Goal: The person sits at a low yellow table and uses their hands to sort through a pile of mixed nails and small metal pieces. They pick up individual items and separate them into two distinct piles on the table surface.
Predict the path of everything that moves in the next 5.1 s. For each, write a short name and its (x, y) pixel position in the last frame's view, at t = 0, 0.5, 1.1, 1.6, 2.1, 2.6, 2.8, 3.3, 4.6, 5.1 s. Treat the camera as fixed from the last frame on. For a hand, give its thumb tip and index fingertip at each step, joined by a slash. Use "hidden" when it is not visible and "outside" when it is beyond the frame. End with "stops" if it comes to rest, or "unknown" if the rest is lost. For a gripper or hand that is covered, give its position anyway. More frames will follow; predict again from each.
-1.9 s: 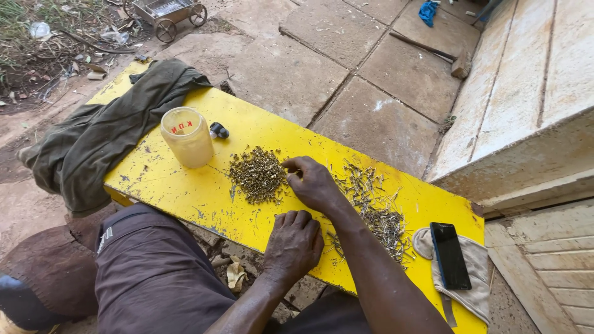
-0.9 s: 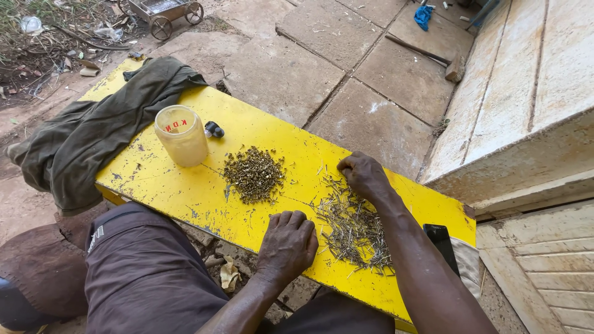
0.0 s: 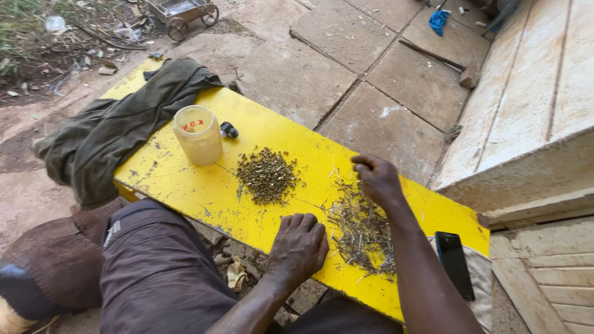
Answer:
small brass metal pieces: (356, 167) (360, 171) (374, 177) (362, 180) (365, 181) (367, 186) (364, 186) hidden hidden hidden
right hand: (357, 167)/(353, 159) (363, 175)/(357, 167) (376, 179)/(370, 174) (364, 181)/(357, 177) (367, 184)/(362, 180) (374, 189)/(368, 179) (369, 189)/(361, 179) (333, 177)/(326, 164) (321, 172)/(316, 166) (342, 185)/(339, 175)

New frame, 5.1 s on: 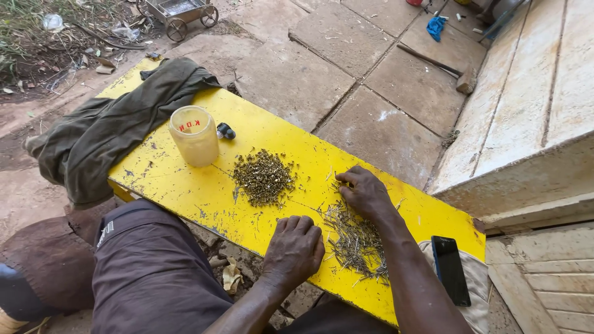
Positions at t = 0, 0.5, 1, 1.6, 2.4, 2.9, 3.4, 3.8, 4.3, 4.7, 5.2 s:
small brass metal pieces: (341, 184) (341, 187) (342, 187) (347, 191) (354, 186) (354, 183) (371, 198) (372, 197) (375, 198) (370, 197) (363, 198)
right hand: (340, 188)/(337, 177) (343, 188)/(339, 186) (342, 188)/(340, 187) (347, 191)/(346, 190) (355, 187)/(353, 182) (354, 183)/(351, 181) (374, 198)/(373, 198) (375, 202)/(368, 191) (378, 203)/(375, 194) (371, 198)/(367, 194) (364, 201)/(361, 199)

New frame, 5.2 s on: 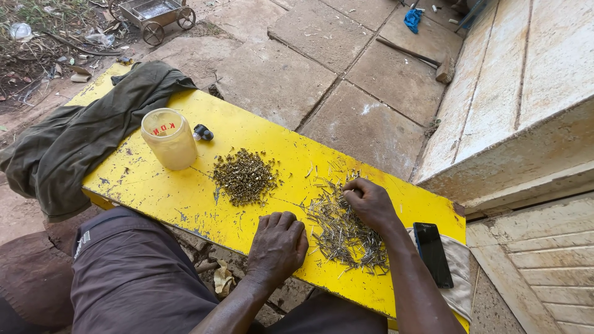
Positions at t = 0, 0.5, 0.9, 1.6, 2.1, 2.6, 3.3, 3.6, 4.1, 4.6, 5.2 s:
small brass metal pieces: (345, 190) (348, 181) (350, 178) (357, 178) (345, 180) (351, 175) (259, 172) hidden hidden hidden hidden
small brass metal pieces: hidden hidden hidden hidden hidden hidden hidden hidden (360, 166) (356, 163) (354, 176)
right hand: (347, 192)/(344, 192) (347, 183)/(346, 179) (345, 181)/(347, 172) (358, 181)/(355, 179) (346, 182)/(344, 179) (352, 177)/(350, 176) (263, 171)/(250, 168) (323, 171)/(318, 163) (361, 166)/(357, 160) (357, 164)/(352, 159) (354, 179)/(353, 179)

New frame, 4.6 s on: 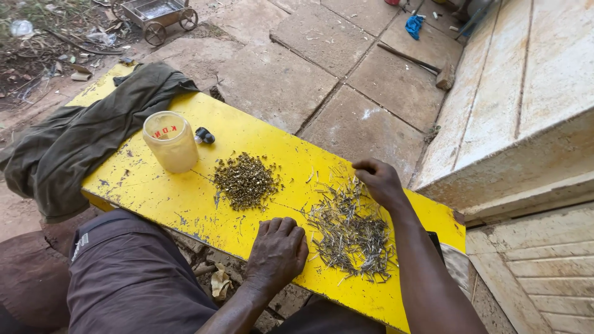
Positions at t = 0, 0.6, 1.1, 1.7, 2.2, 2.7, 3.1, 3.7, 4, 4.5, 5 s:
small brass metal pieces: (355, 170) (353, 183) (364, 187) (351, 191) (354, 195) (355, 194) (355, 199) (363, 185) (353, 190) (359, 186) (354, 191)
right hand: (357, 171)/(352, 166) (353, 186)/(352, 186) (372, 188)/(366, 176) (354, 192)/(349, 189) (359, 196)/(351, 197) (356, 199)/(354, 194) (358, 203)/(354, 201) (364, 187)/(362, 183) (353, 192)/(352, 190) (363, 185)/(361, 192) (354, 192)/(352, 192)

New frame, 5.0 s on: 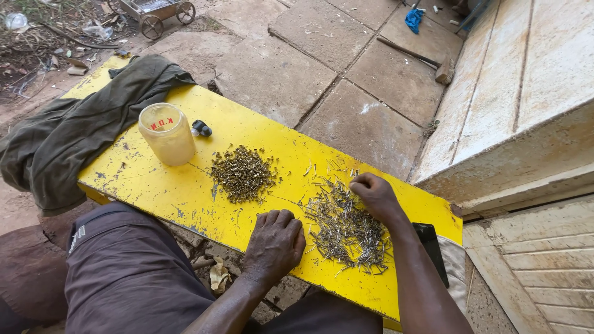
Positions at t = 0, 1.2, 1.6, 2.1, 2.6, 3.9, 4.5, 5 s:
small brass metal pieces: (352, 184) (344, 191) (356, 190) (366, 187) (364, 176) (352, 162) (342, 162) (341, 165)
right hand: (352, 185)/(350, 185) (343, 191)/(347, 199) (359, 191)/(362, 195) (371, 188)/(365, 182) (365, 176)/(363, 177) (352, 163)/(350, 161) (341, 167)/(343, 158) (344, 166)/(341, 163)

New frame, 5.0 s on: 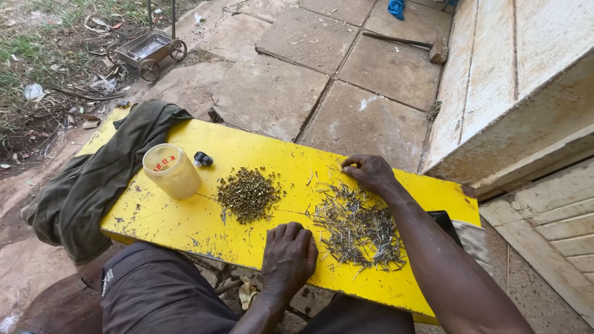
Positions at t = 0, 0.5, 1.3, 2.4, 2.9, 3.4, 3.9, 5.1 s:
small brass metal pieces: (343, 168) (357, 165) (256, 173) hidden hidden hidden hidden hidden
left hand: (314, 240)/(309, 239) (314, 238)/(309, 239) (313, 239)/(307, 241) (301, 186)/(303, 174) (280, 180)/(283, 187) (335, 190)/(338, 188) (343, 206)/(343, 201) (342, 196)/(342, 199)
right hand: (346, 169)/(343, 166) (361, 168)/(360, 167) (261, 173)/(252, 166) (394, 256)/(385, 246) (394, 257)/(384, 247) (388, 258)/(379, 247) (388, 258)/(380, 248) (384, 258)/(379, 248)

